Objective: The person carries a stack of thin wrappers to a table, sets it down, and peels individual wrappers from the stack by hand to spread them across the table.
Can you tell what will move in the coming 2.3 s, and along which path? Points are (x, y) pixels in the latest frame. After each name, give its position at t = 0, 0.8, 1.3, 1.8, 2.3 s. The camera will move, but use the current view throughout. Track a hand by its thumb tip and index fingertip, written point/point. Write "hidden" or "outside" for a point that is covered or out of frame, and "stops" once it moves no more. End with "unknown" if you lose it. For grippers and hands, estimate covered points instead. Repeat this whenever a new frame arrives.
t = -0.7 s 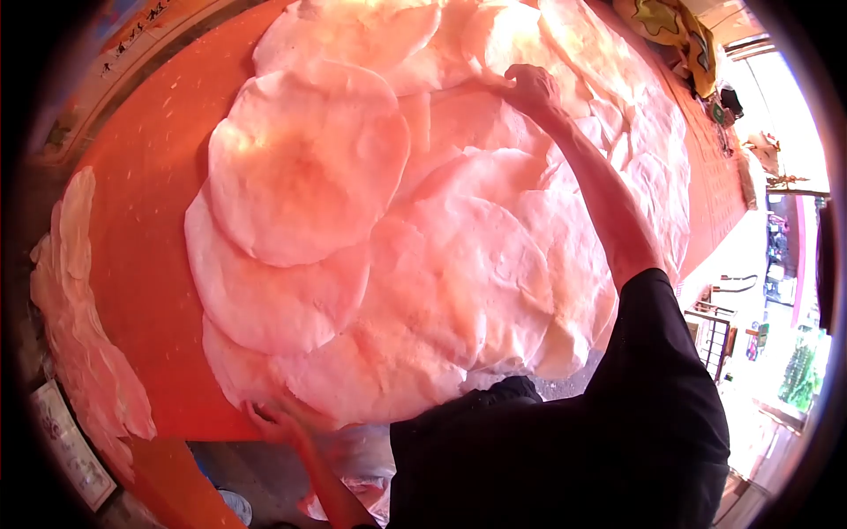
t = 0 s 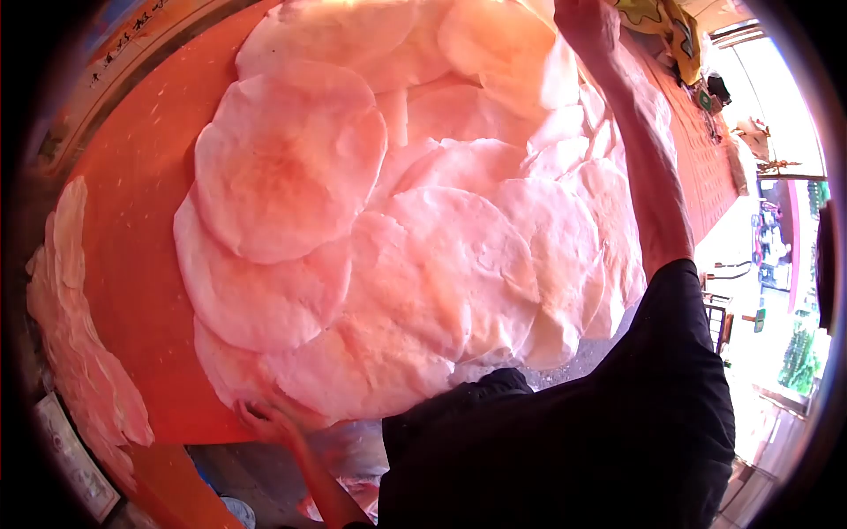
thin round pale wrapper: (506, 50) (418, 119) (420, 132) stops
thin round pale wrapper: hidden hidden (559, 142) (580, 132) (587, 190)
right hand: outside/(566, 5) (394, 247)/(382, 213) (564, 168)/(551, 152) (740, 85)/(746, 67) (770, 157)/(759, 138)

